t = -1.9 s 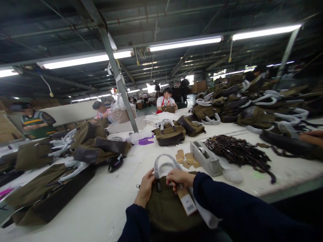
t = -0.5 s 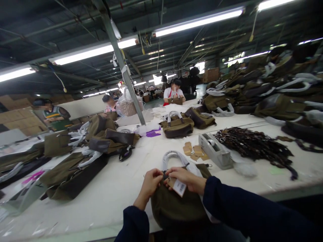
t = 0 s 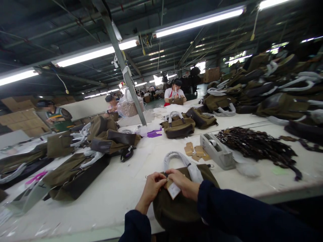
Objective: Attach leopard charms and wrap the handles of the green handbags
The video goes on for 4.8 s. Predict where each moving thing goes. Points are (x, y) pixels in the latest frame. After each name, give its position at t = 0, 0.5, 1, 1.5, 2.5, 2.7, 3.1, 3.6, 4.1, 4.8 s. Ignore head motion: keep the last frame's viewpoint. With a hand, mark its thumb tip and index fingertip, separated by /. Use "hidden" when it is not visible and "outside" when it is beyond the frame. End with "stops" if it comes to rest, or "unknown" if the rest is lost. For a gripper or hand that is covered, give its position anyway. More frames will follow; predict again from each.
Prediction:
brown hang tag with barcode: (172, 188) (170, 186) (167, 184) (163, 180) (167, 185) (166, 187) (167, 187) (168, 188) stops
left hand: (167, 180)/(166, 180) (163, 178)/(163, 181) (163, 175)/(161, 177) (162, 173)/(161, 175) (164, 172)/(164, 174) (164, 172)/(163, 175) (165, 173)/(165, 174) (168, 174)/(167, 176) stops
right hand: (169, 179)/(165, 173) (169, 172)/(170, 175) (164, 172)/(161, 172) (164, 165)/(165, 167) (167, 173)/(167, 174) (166, 174)/(166, 175) (167, 174)/(167, 175) (169, 175)/(169, 176) stops

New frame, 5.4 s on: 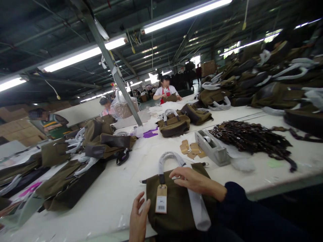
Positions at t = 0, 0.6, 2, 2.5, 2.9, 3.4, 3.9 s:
olive green handbag with white-wrapped handles: (178, 200) (179, 203) (168, 198) (223, 239) outside outside outside
left hand: (148, 199)/(144, 193) (153, 196)/(147, 190) (155, 219)/(153, 202) unknown
right hand: (178, 181)/(172, 178) (206, 188)/(202, 176) (192, 155)/(190, 147) (260, 192)/(251, 172) unknown

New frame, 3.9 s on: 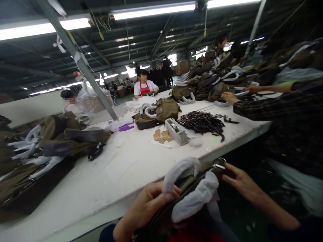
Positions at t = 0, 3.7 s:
olive green handbag with white-wrapped handles: (184, 202) (177, 204)
left hand: (172, 196)/(181, 198) (158, 178)/(160, 180)
right hand: (219, 172)/(216, 166) (153, 155)/(150, 170)

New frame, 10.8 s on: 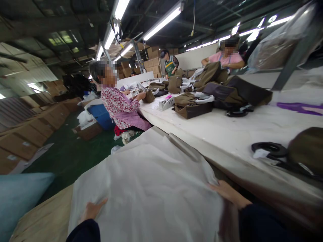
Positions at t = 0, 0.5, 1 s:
large sheet of grey-white packing paper: hidden (149, 199) (156, 201)

